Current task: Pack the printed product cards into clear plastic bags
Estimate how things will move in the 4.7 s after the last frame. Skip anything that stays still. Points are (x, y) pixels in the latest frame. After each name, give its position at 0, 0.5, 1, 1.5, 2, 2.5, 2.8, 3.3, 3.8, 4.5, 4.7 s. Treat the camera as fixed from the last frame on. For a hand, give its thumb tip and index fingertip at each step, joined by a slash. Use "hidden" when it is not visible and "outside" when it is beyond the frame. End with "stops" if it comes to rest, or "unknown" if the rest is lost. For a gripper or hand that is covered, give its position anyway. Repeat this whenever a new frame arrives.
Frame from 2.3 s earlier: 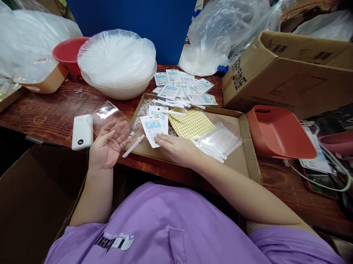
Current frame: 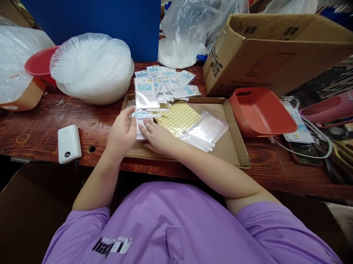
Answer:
printed product card: (143, 126) (151, 134) (161, 143) (184, 163) (167, 137) (108, 136) (86, 135) hidden hidden hidden hidden
clear plastic bag: hidden (208, 132) (187, 120) (156, 103) (147, 115) (100, 126) (87, 132) hidden hidden hidden hidden
printed product card: hidden hidden hidden (147, 128) (147, 128) (147, 128) (147, 128) (147, 128) (147, 134) (219, 136) (248, 136)
left hand: (140, 119)/(139, 109) (208, 136)/(201, 128) unknown
right hand: (143, 140)/(140, 124) (157, 145)/(148, 139) (166, 147)/(158, 141) (201, 179)/(194, 176) (180, 158)/(170, 150) (130, 166)/(119, 148) (103, 164)/(100, 153) (123, 163)/(119, 147) (161, 147)/(153, 140) unknown

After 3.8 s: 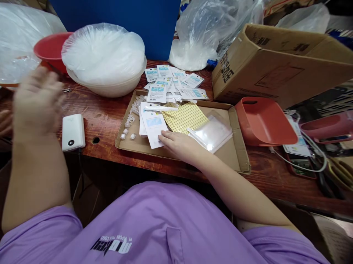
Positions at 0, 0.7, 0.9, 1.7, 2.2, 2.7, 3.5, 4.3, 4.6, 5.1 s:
printed product card: (156, 130) (227, 139) (256, 142) (259, 157) (209, 165) (197, 142) (191, 150) (181, 138) (180, 128) (162, 90)
clear plastic bag: hidden (214, 137) (214, 137) (218, 133) (201, 124) (190, 125) (179, 123) (179, 129) (180, 129) (162, 90)
left hand: (79, 91)/(65, 72) (164, 116)/(168, 105) (189, 121)/(193, 119) (212, 128)/(206, 119) (196, 126)/(202, 124) (201, 156)/(206, 134) (184, 144)/(179, 116) (188, 153)/(190, 134) (188, 163)/(194, 139) (143, 124)/(144, 114)

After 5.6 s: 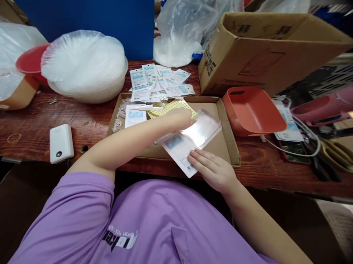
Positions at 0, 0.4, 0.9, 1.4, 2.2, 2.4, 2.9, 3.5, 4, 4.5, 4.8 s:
printed product card: (182, 153) (214, 155) (213, 174) (214, 177) (207, 158) (212, 156) (197, 145) (173, 141) (165, 139) (158, 132) (150, 135)
printed product card: hidden hidden (183, 160) (183, 161) (180, 145) (183, 146) (173, 133) (165, 131) (161, 131) (151, 124) (145, 128)
clear plastic bag: (201, 129) (210, 117) (194, 99) (171, 103) (163, 116) (167, 126) (156, 117) (160, 117) (159, 115) (142, 114) (136, 124)
left hand: (193, 124)/(187, 123) (197, 124)/(193, 118) (188, 110)/(190, 107) (172, 114)/(175, 108) (171, 121)/(173, 114) (166, 121)/(167, 111) (169, 121)/(172, 115) (174, 142)/(157, 111) (156, 131)/(156, 114) (154, 133)/(149, 116) (140, 125)/(139, 118)
right hand: (198, 164)/(187, 157) (225, 166)/(219, 166) (226, 185)/(219, 184) (225, 185)/(219, 185) (215, 169)/(210, 172) (215, 167)/(211, 171) (200, 155)/(195, 158) (181, 155)/(178, 158) (172, 156)/(170, 159) (169, 143)/(166, 142) (167, 147)/(157, 138)

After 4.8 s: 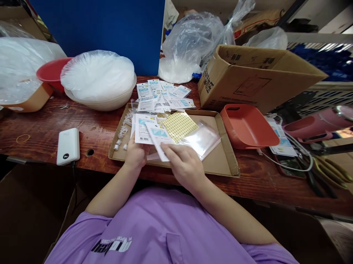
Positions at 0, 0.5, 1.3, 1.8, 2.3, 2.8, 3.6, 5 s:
printed product card: (160, 141) (157, 134) (196, 94) (171, 163) (180, 152) (179, 157) (167, 140) (159, 120)
clear plastic bag: (145, 131) (159, 140) (158, 105) (152, 120) (148, 122) (152, 129) (155, 126) (159, 119)
left hand: (148, 132)/(147, 126) (158, 139)/(155, 127) (156, 100)/(154, 89) (156, 124)/(157, 120) (153, 131)/(156, 125) (154, 133)/(157, 126) (162, 140)/(166, 131) (155, 153)/(159, 138)
right hand: (172, 154)/(165, 144) (161, 154)/(165, 129) (195, 124)/(196, 104) (184, 191)/(179, 190) (198, 171)/(189, 170) (204, 177)/(195, 175) (174, 162)/(163, 152) (153, 144)/(165, 114)

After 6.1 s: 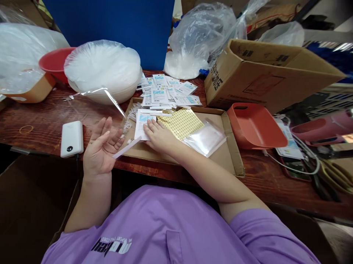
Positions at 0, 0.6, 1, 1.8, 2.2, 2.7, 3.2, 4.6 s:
clear plastic bag: (105, 119) (106, 124) (123, 126) (139, 132) (150, 137) (150, 132) (155, 109) (167, 96)
printed product card: (146, 125) (164, 155) (158, 158) (149, 143) (153, 142) (150, 129) (154, 109) (167, 96)
printed product card: hidden hidden hidden hidden hidden hidden (146, 129) (269, 158)
left hand: (110, 134)/(105, 121) (110, 133)/(109, 121) (120, 133)/(128, 123) (137, 139)/(141, 130) (153, 166)/(158, 140) (160, 156)/(162, 131) (142, 142)/(139, 129) (210, 142)/(195, 130)
right hand: (147, 142)/(145, 127) (177, 163)/(166, 159) (176, 170)/(167, 168) (162, 164)/(152, 157) (160, 166)/(155, 151) (162, 145)/(153, 136) (158, 111)/(155, 108) (282, 175)/(284, 177)

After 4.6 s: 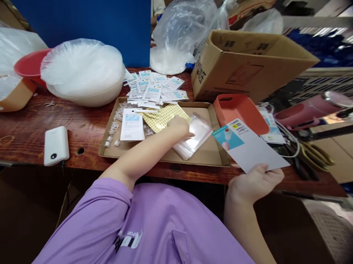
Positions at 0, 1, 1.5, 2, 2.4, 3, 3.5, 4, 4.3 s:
printed product card: (248, 147) (236, 163) (174, 152) (154, 134) (137, 128) (121, 131) (126, 124) (130, 93) (145, 98)
clear plastic bag: (193, 136) (190, 132) (148, 118) (152, 125) (136, 124) (122, 125) (129, 124) (135, 96) (146, 99)
left hand: (196, 136)/(182, 126) (180, 120)/(182, 119) (148, 122)/(152, 115) (142, 135)/(152, 127) (125, 155)/(137, 131) (117, 155)/(125, 136) (129, 161)/(134, 141) (126, 134)/(126, 114) (126, 133)/(124, 124)
right hand: (260, 161)/(262, 164) (227, 170)/(230, 165) (187, 169)/(179, 165) (159, 160)/(150, 148) (139, 155)/(134, 141) (129, 157)/(121, 145) (135, 148)/(126, 133) (145, 108)/(136, 102) (144, 110)/(146, 110)

